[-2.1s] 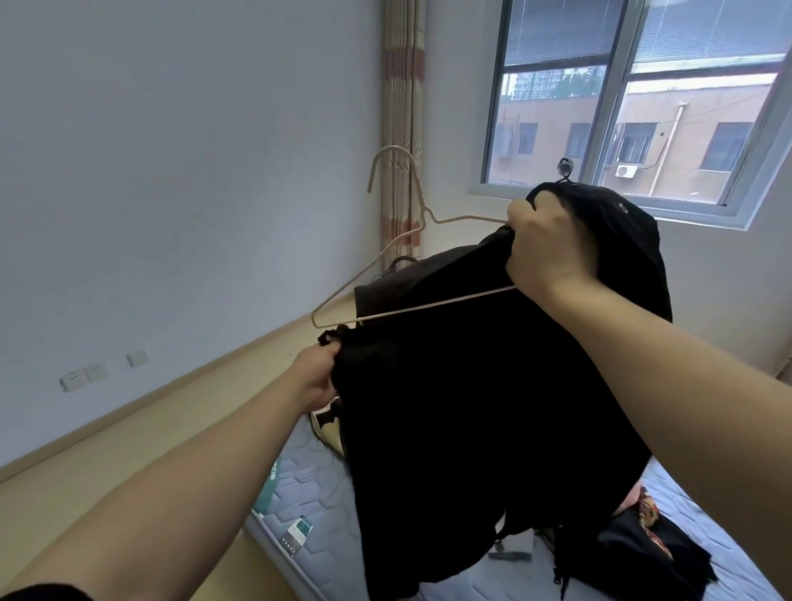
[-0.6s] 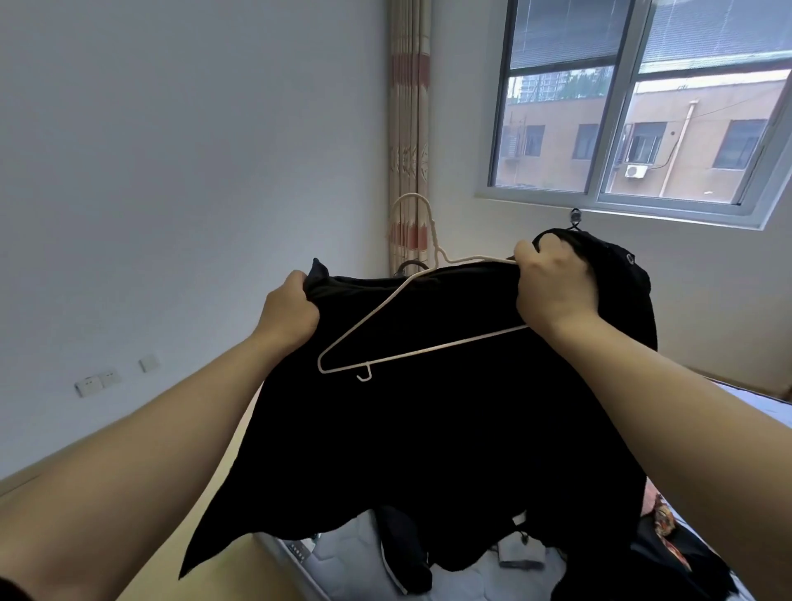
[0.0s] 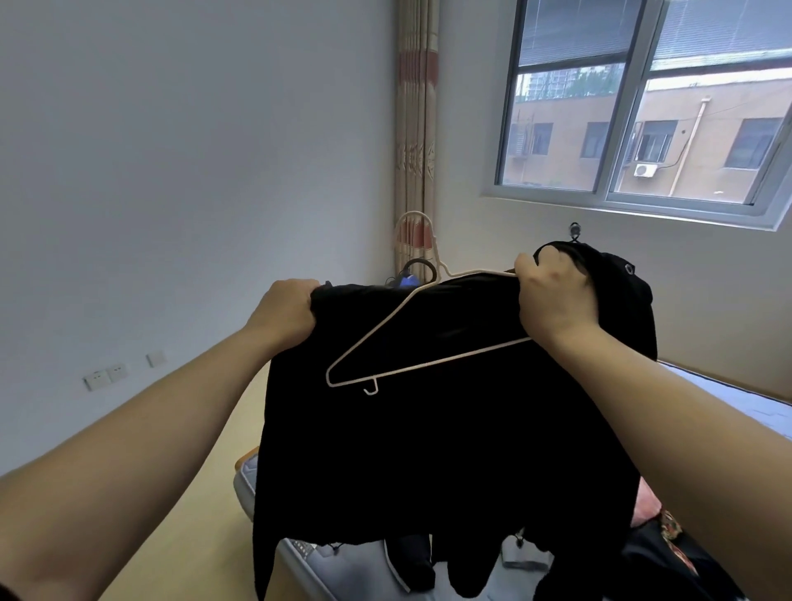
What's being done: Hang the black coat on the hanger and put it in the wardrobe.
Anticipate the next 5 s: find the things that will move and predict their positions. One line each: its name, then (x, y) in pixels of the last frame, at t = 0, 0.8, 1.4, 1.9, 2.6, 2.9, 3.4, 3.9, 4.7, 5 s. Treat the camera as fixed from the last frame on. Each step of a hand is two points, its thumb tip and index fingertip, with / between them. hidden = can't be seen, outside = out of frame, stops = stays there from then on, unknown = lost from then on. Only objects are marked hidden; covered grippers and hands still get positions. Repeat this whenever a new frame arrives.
black coat with striped sleeves: (452, 421) (448, 419) (441, 426) (390, 443) (314, 396) (292, 416) (291, 457) (364, 485) outside outside
beige wire hanger: (445, 310) (418, 303) (437, 314) (423, 312) (406, 319) (362, 318) (313, 316) (306, 363) (72, 554) outside
left hand: (312, 297)/(314, 310) (394, 294)/(373, 278) (424, 278)/(383, 274) (420, 264)/(385, 278) (407, 262)/(372, 267) (361, 254)/(328, 264) (299, 252)/(267, 269) (289, 318)/(261, 334) (68, 576)/(57, 584) outside
right hand: (549, 293)/(536, 284) (494, 292)/(492, 268) (495, 309)/(485, 287) (527, 325)/(511, 327) (409, 512)/(423, 479) (364, 515)/(378, 513) (414, 418)/(411, 424) (423, 280)/(430, 293) (142, 561)/(119, 557) outside

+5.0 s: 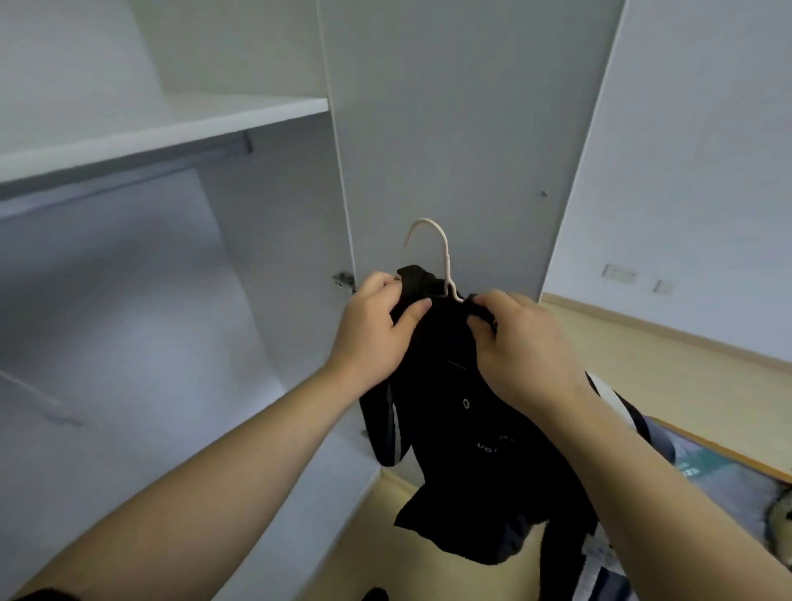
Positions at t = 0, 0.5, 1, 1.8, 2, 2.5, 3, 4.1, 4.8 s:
black coat with striped sleeves: (476, 427) (325, 356) (265, 298) (268, 282) (263, 281) (258, 284) (260, 281) (263, 276) (286, 322)
beige wire hanger: (453, 295) (310, 247) (248, 200) (226, 182) (226, 190) (226, 191) (227, 192) (227, 192) hidden
left hand: (423, 301)/(410, 303) (268, 278)/(263, 272) (214, 214)/(221, 224) (212, 220)/(203, 212) (215, 235)/(210, 233) (238, 274)/(217, 265) (244, 323)/(244, 318) (249, 391)/(251, 388) (275, 394)/(262, 389)
right hand: (477, 311)/(470, 306) (327, 255)/(325, 251) (261, 207)/(261, 201) (249, 200)/(249, 193) (255, 213)/(254, 206) (255, 253)/(266, 253) (276, 318)/(269, 322) (304, 385)/(297, 380) (314, 412)/(306, 406)

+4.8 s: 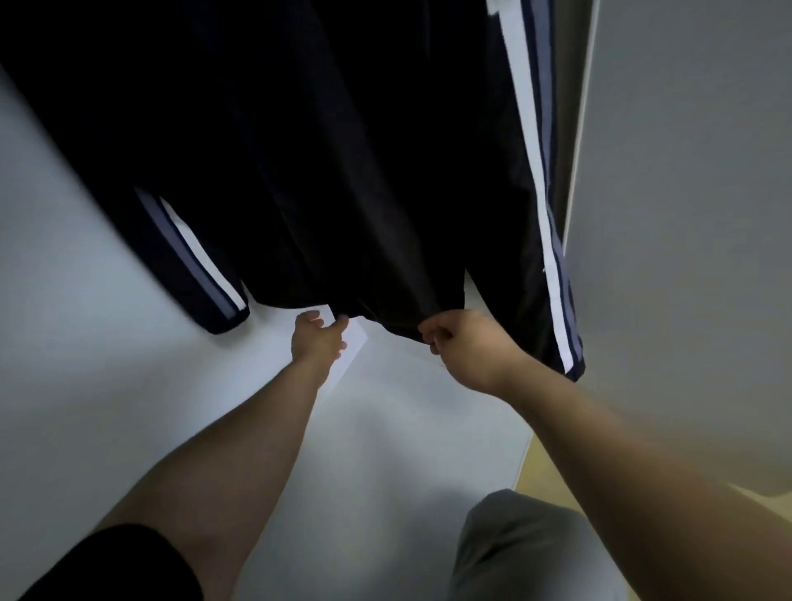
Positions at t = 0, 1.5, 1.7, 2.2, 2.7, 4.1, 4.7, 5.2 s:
black coat with striped sleeves: (334, 149) (304, 165) (308, 168) (298, 162) (301, 160) (312, 160) (298, 181) (297, 183)
left hand: (347, 317)/(322, 314) (397, 357)/(391, 384) (392, 352)/(385, 380) (396, 344)/(389, 372) (403, 345)/(401, 367) (348, 358)/(348, 352) (377, 379)/(381, 408) (366, 374)/(370, 391)
right hand: (445, 335)/(422, 325) (413, 374)/(403, 398) (403, 393)/(400, 397) (402, 396)/(400, 410) (411, 389)/(416, 397) (430, 385)/(434, 385) (398, 401)/(407, 408) (389, 403)/(396, 409)

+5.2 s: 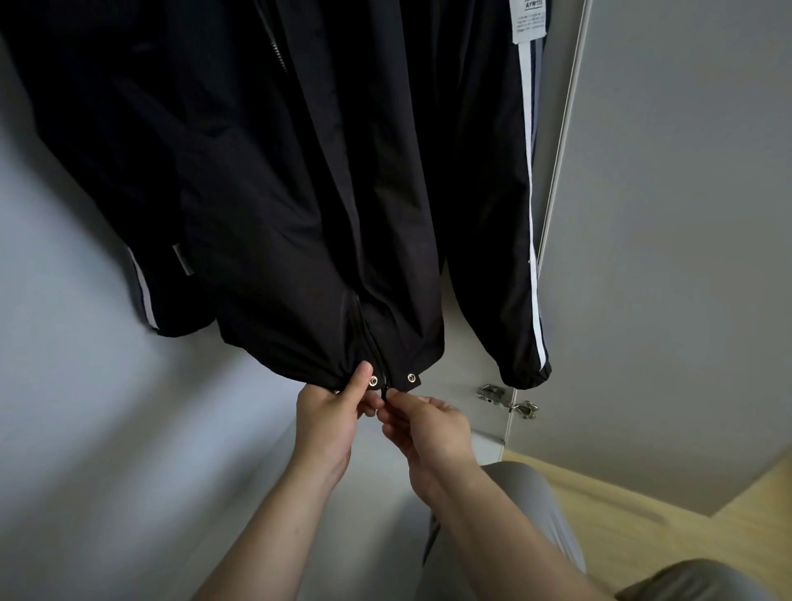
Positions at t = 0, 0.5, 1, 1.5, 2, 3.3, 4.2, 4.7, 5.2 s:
black coat with striped sleeves: (322, 167) (317, 173) (320, 173) (312, 172) (316, 170) (312, 141) (312, 60) (326, 48) (339, 64)
left hand: (364, 367)/(369, 384) (356, 375)/(360, 395) (361, 378)/(351, 410) (369, 389)/(366, 399) (355, 381)/(370, 401) (350, 289)/(345, 290) (359, 151)/(338, 184) outside/(327, 30) outside/(292, 23)
right hand: (388, 396)/(395, 404) (379, 393)/(389, 401) (377, 395)/(384, 400) (382, 385)/(377, 394) (363, 389)/(359, 397) (348, 270)/(340, 291) (336, 48)/(327, 68) outside outside

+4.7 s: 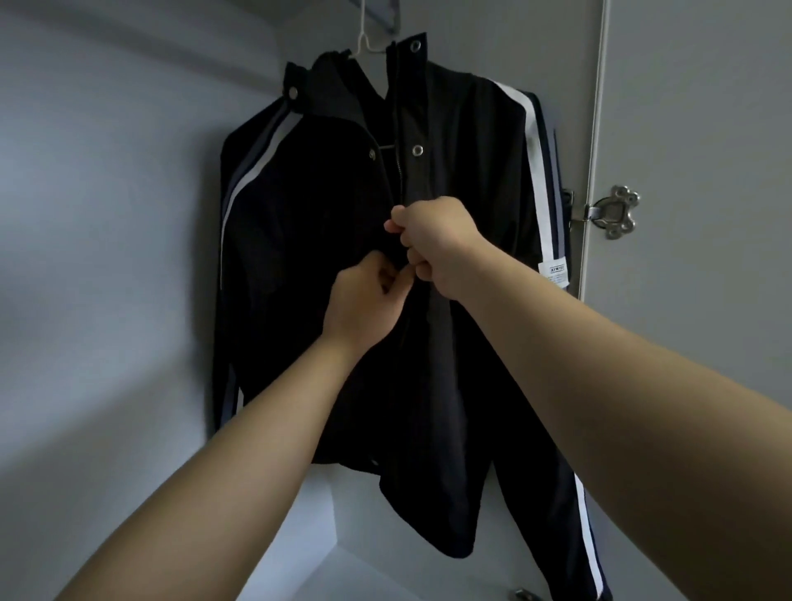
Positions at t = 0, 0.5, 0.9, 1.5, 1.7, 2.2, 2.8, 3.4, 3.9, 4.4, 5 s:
black coat with striped sleeves: (396, 297) (404, 307) (397, 307) (380, 316) (379, 317) (387, 309) (384, 303) (378, 309) (381, 310) (384, 308) (392, 305)
left hand: (411, 267)/(398, 281) (401, 248)/(375, 276) (410, 256)/(383, 277) (366, 78)/(357, 45) (363, 78)/(376, 26) (376, 85)/(366, 88) (405, 36)/(388, 88) (385, 86)/(368, 104) (391, 69)/(369, 85) (353, 108)/(348, 93) (392, 179)/(375, 168)
right hand: (400, 219)/(389, 228) (403, 135)/(386, 145) (438, 37)/(420, 41) (414, 80)/(430, 126) (423, 89)/(442, 109) (426, 90)/(416, 98) (410, 114)/(386, 99) (402, 138)/(407, 149) (398, 156)/(417, 177) (406, 199)/(411, 204) (418, 186)/(418, 187)

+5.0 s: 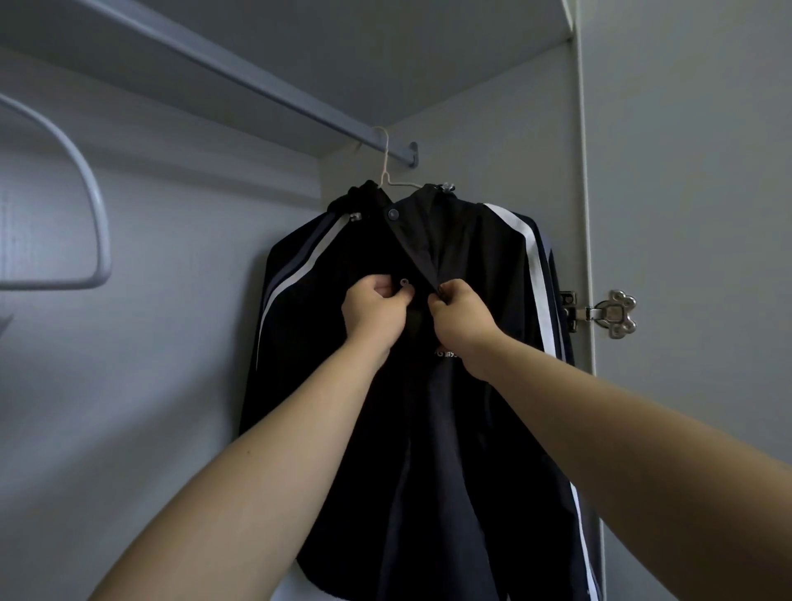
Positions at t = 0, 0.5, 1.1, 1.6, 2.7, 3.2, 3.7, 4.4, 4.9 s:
black coat with striped sleeves: (408, 397) (406, 397) (399, 403) (398, 402) (397, 403) (393, 402) (395, 394) (404, 406) (405, 388)
left hand: (409, 285)/(394, 275) (403, 285)/(396, 274) (400, 291)/(393, 278) (400, 270)/(401, 285) (390, 277)/(392, 278) (386, 279)/(390, 278) (396, 271)/(405, 283) (405, 351)/(388, 347) (403, 534)/(396, 536)
right hand: (430, 292)/(431, 292) (428, 271)/(429, 276) (410, 274)/(407, 278) (414, 297)/(396, 284) (406, 277)/(408, 273) (403, 280)/(400, 272) (393, 273)/(401, 283) (408, 371)/(409, 382) (422, 560)/(414, 571)

